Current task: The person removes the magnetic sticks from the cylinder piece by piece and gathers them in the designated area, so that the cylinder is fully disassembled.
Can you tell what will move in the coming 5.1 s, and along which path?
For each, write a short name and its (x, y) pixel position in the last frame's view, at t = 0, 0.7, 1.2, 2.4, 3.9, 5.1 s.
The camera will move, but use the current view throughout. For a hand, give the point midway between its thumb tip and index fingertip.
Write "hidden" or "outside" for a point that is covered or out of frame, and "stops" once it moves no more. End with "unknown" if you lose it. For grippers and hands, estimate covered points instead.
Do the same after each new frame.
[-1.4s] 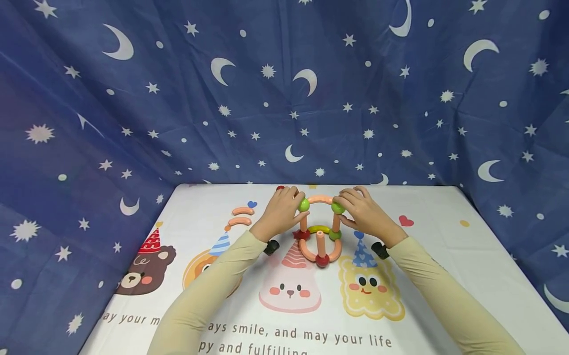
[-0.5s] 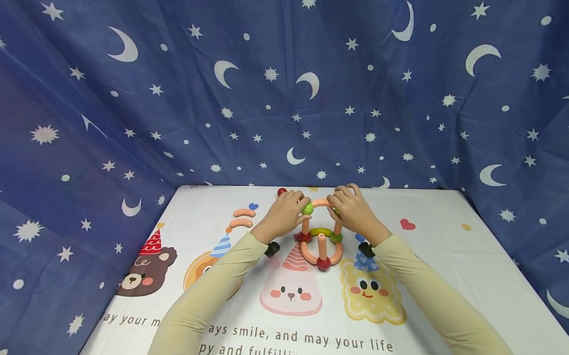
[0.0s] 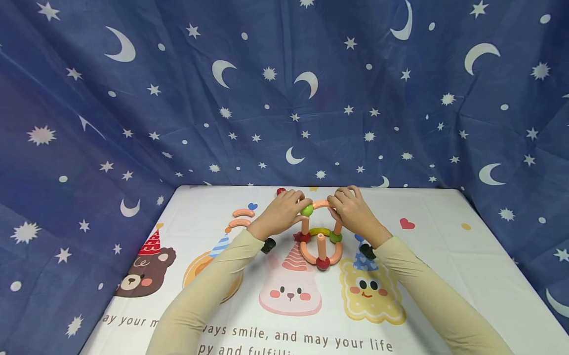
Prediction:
green magnetic ball: (307, 210) (306, 210) (303, 209) (294, 203) (266, 190) (264, 192)
left hand: (308, 210) (308, 209) (302, 208) (294, 202) (265, 190) (262, 193)

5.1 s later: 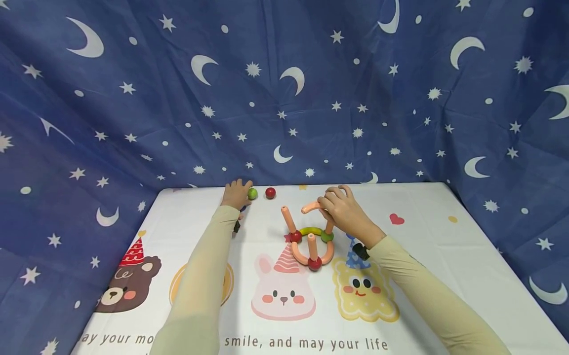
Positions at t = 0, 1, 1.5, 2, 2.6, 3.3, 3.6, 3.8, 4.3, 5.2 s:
curved peach magnetic stick: (311, 206) (311, 207) (310, 207) (316, 206) (316, 204) (309, 203) (300, 202) (285, 202) (244, 215) (226, 233)
left hand: (250, 194) (283, 206) (298, 214) (308, 208) (307, 207) (298, 201) (287, 201) (273, 202) (234, 217) (221, 227)

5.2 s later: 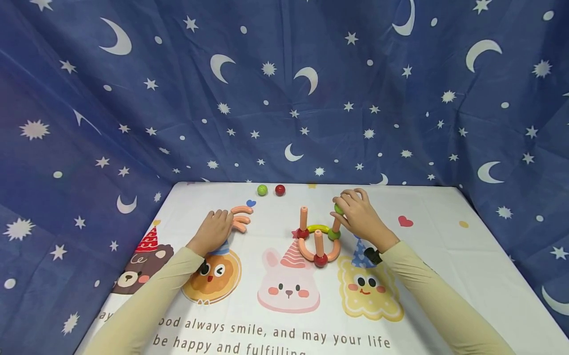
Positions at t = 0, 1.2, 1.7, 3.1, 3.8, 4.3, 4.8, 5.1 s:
left hand: (231, 220) (230, 226) (231, 225) (334, 209) (335, 212) (334, 212) stops

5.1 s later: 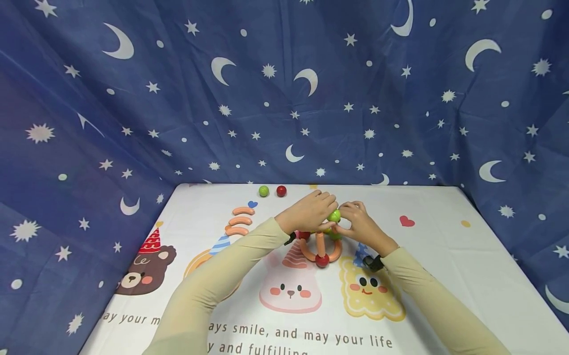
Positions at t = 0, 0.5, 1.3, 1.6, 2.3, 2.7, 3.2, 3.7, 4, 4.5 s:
green magnetic ball: (334, 215) (327, 197) (289, 182) (289, 185) (295, 189) stops
left hand: (333, 216) (325, 199) (286, 183) (286, 188) (293, 190) (295, 190) (294, 191) (291, 188) (291, 183) (296, 209)

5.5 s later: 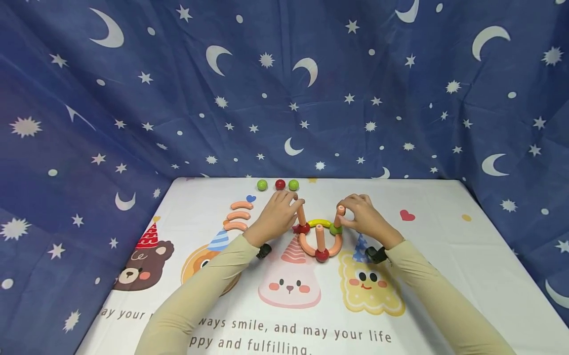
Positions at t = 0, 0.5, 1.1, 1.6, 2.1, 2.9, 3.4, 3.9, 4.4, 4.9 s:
straight peach magnetic stick: (340, 217) (339, 218) (338, 221) (340, 222) (347, 224) (348, 227) (355, 222) (363, 212) (382, 208) (390, 213)
right hand: (336, 215) (337, 216) (337, 219) (344, 219) (349, 223) (346, 229) (352, 224) (368, 215) (387, 211) (394, 215)

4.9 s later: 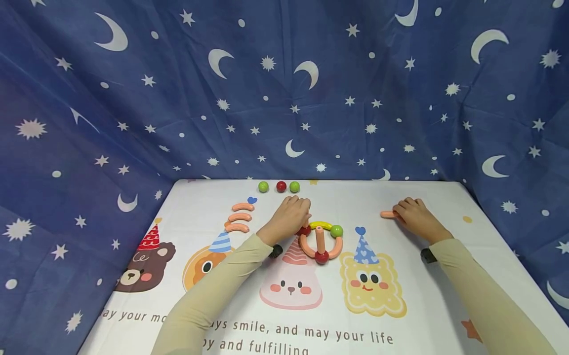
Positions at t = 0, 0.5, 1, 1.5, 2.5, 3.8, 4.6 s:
straight peach magnetic stick: (390, 214) (393, 216) (381, 214) stops
straight peach magnetic stick: (320, 240) (320, 240) (320, 240) (320, 240) (320, 240) (331, 251) hidden
right hand: (395, 216) (403, 217) (391, 214) (385, 212) (336, 233) (336, 249) (328, 256)

